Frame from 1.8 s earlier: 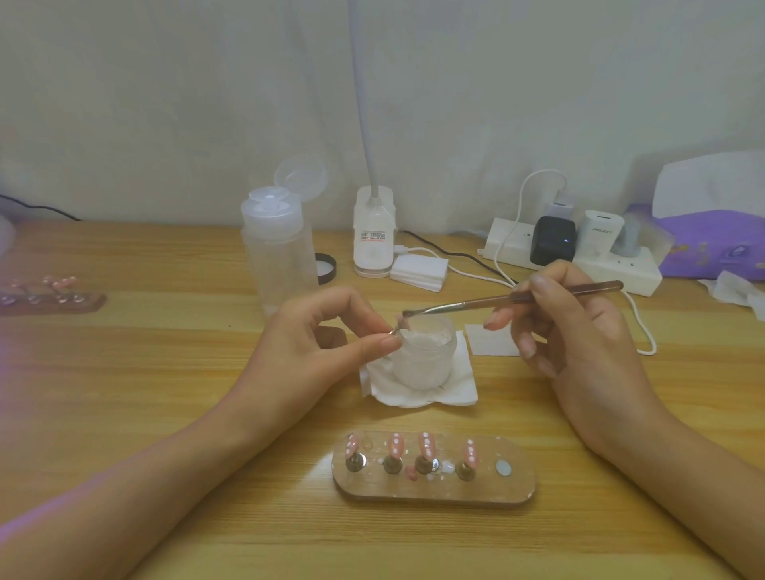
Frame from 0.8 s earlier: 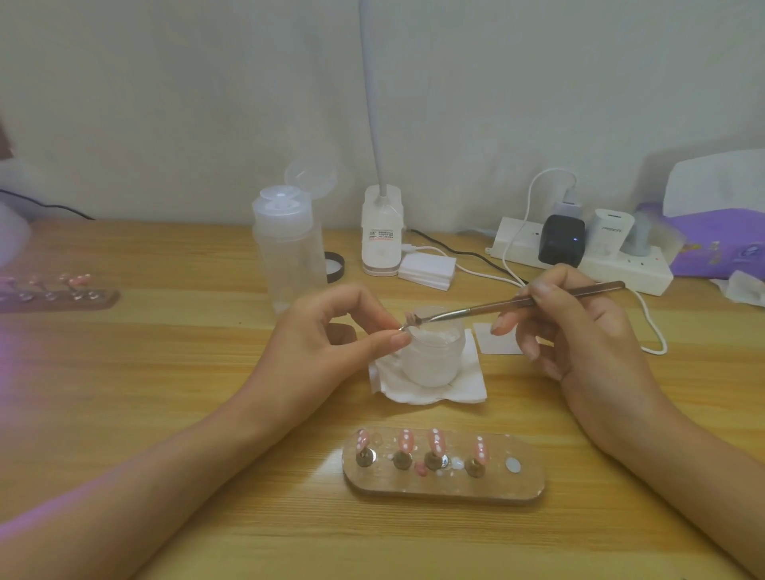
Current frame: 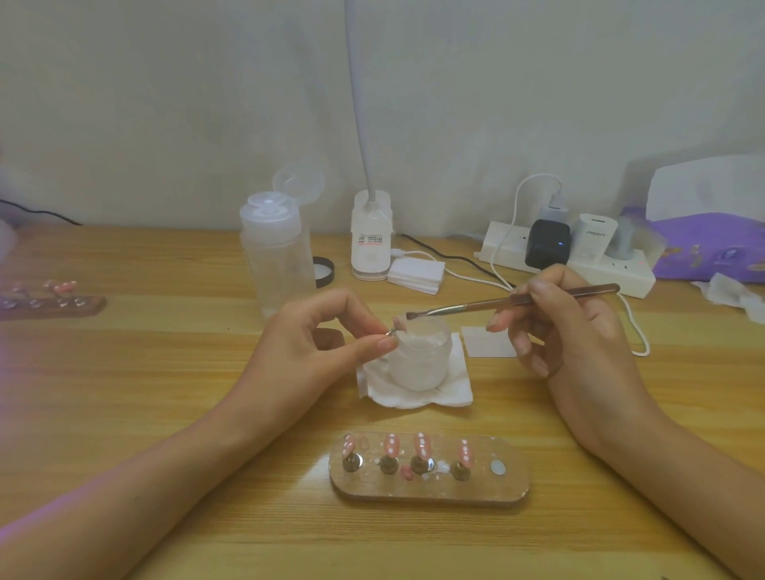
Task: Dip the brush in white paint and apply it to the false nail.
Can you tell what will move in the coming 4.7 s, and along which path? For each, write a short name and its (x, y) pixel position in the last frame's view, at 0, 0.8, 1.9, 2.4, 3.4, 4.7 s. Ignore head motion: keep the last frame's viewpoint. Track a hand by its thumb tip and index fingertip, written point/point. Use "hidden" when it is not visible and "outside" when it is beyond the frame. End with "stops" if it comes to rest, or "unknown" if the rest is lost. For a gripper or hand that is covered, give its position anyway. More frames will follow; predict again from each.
brown-handled nail brush: (514, 301) (507, 306) (503, 306) (510, 302) (514, 303) (571, 306)
right hand: (527, 275)/(528, 302) (529, 277)/(524, 305) (517, 279)/(513, 305) (524, 272)/(526, 301) (529, 276)/(532, 304) (576, 296)/(580, 297)

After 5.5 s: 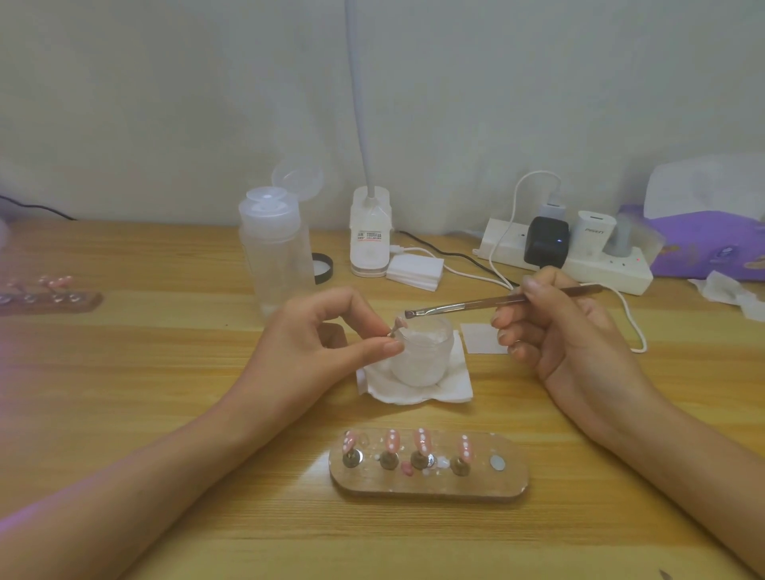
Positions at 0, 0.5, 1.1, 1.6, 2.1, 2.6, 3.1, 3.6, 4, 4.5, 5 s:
right hand: (528, 277)/(533, 298) (528, 279)/(535, 302) (526, 275)/(531, 303) (526, 276)/(530, 305) (528, 275)/(534, 304) (540, 267)/(532, 297) (524, 271)/(525, 301) stops

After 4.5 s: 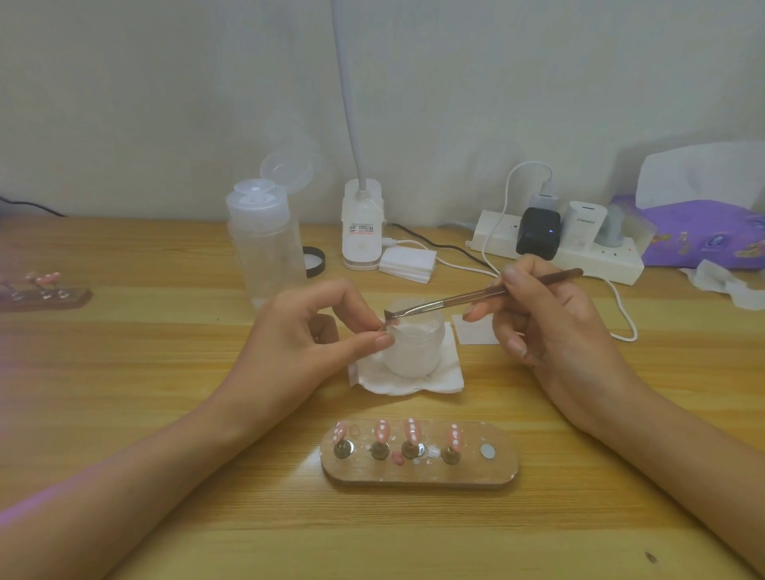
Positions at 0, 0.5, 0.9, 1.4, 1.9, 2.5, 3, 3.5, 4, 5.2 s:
brown-handled nail brush: (485, 293) (497, 295) (498, 294) (499, 291) (496, 293) (557, 282) (558, 295) (567, 237) (522, 411) (515, 430)
pink dotted false nail on metal peg: (388, 322) (390, 321) (389, 320) (389, 322) (389, 323) (390, 324) (390, 322) (380, 311) (378, 321) (478, 385)
left hand: (394, 341)/(375, 340) (395, 343)/(376, 338) (395, 343)/(375, 339) (393, 342)/(376, 339) (394, 340)/(375, 339) (393, 336)/(373, 339) (392, 340)/(371, 340) (380, 321)/(365, 328) (385, 326)/(380, 281) (342, 270)/(365, 327)
right hand: (511, 261)/(509, 290) (513, 263)/(518, 292) (513, 258)/(516, 291) (523, 255)/(517, 287) (517, 258)/(518, 292) (567, 243)/(573, 276) (563, 280)/(564, 289) (563, 224)/(541, 233) (543, 420)/(493, 416) (457, 395)/(477, 396)

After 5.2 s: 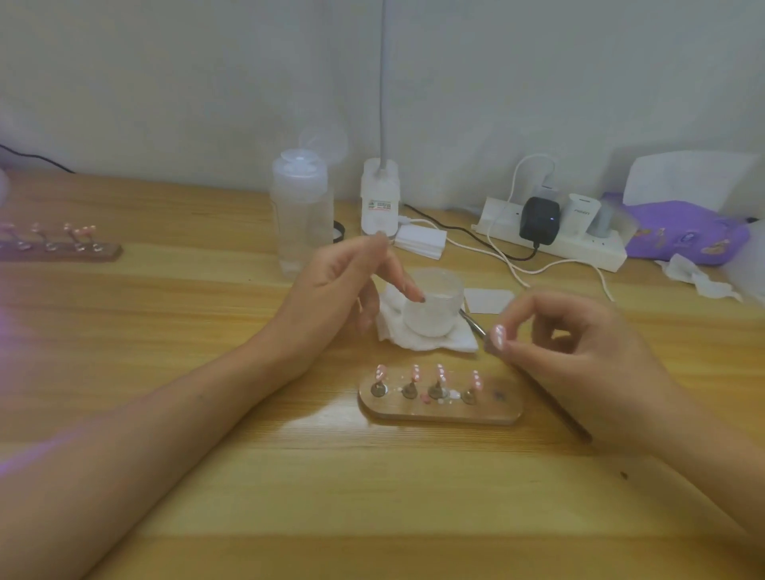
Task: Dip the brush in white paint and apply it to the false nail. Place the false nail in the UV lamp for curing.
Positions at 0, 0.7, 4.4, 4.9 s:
pink dotted false nail on metal peg: (497, 338) (502, 386) hidden hidden
right hand: (479, 346)/(496, 347) (491, 438)/(479, 366) unknown

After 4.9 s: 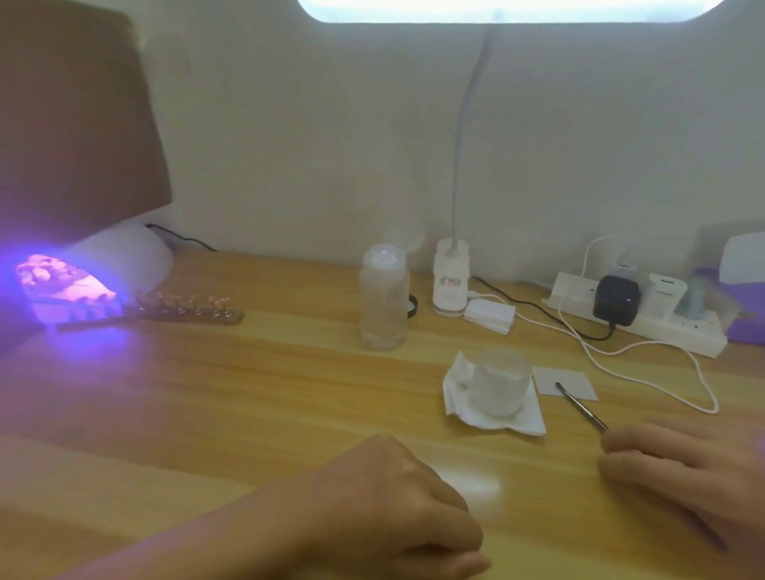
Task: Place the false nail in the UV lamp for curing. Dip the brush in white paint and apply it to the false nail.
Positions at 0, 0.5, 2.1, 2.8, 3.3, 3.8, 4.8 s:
rectangular wooden nail holder: (188, 315) (188, 315) hidden hidden hidden hidden (322, 450)
narrow wooden nail holder: (91, 321) (91, 321) (91, 321) hidden hidden hidden (301, 370)
pink dotted false nail on metal peg: (142, 304) (142, 304) hidden hidden hidden hidden (260, 418)

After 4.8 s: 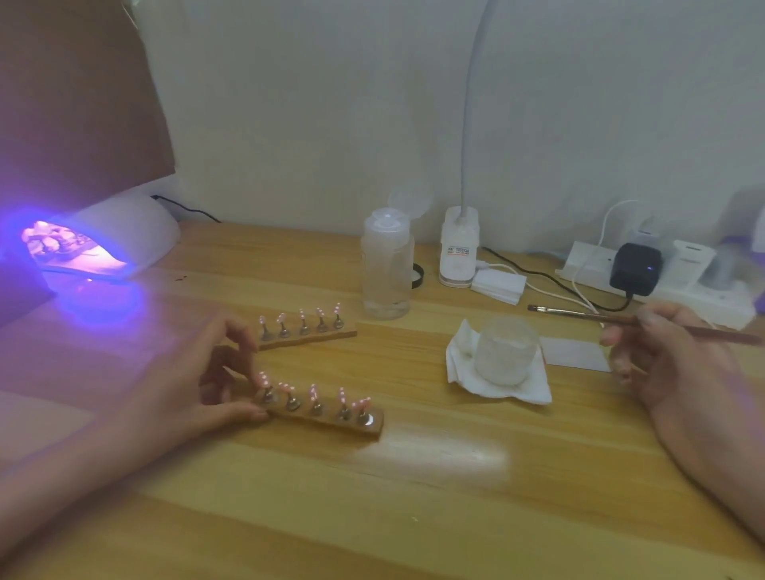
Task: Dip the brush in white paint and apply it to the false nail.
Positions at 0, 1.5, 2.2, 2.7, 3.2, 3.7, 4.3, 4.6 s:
brown-handled nail brush: (646, 323) (623, 301) (582, 313) (602, 324) (590, 319) (584, 321) (586, 314) (578, 315)
rectangular wooden nail holder: (320, 414) (521, 443) stops
pink dotted false nail on metal peg: (265, 386) (463, 287) (473, 306) (474, 312) (483, 331) (487, 333) stops
left hand: (284, 420)/(255, 354) (481, 299)/(462, 297) (478, 314)/(481, 309) (475, 317)/(479, 317) (482, 337)/(469, 339) (482, 337)/(474, 340) stops
right hand: (638, 310)/(640, 314) (604, 293)/(616, 308) (553, 304)/(571, 325) (604, 307)/(619, 327) (601, 305)/(606, 326) (593, 306)/(597, 324) (559, 308)/(575, 325) (553, 307)/(566, 325)

